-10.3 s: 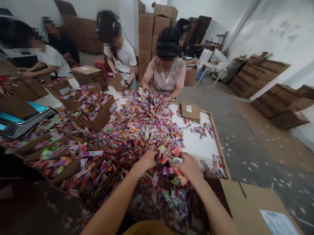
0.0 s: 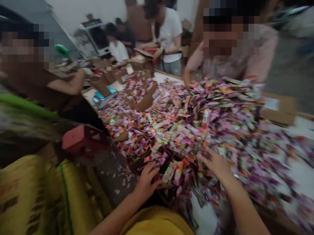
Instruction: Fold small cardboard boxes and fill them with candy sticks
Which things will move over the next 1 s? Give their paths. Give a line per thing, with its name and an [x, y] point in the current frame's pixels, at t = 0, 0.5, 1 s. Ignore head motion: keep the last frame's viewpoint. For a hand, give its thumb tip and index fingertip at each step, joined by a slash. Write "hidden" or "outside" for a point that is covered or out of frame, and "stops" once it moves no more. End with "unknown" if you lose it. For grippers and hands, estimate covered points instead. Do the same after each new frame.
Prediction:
small cardboard box of candy sticks: [140, 160] [127, 137] [113, 119]
left hand: [158, 180]/[160, 170] [124, 144]/[116, 134] [109, 128]/[110, 128]

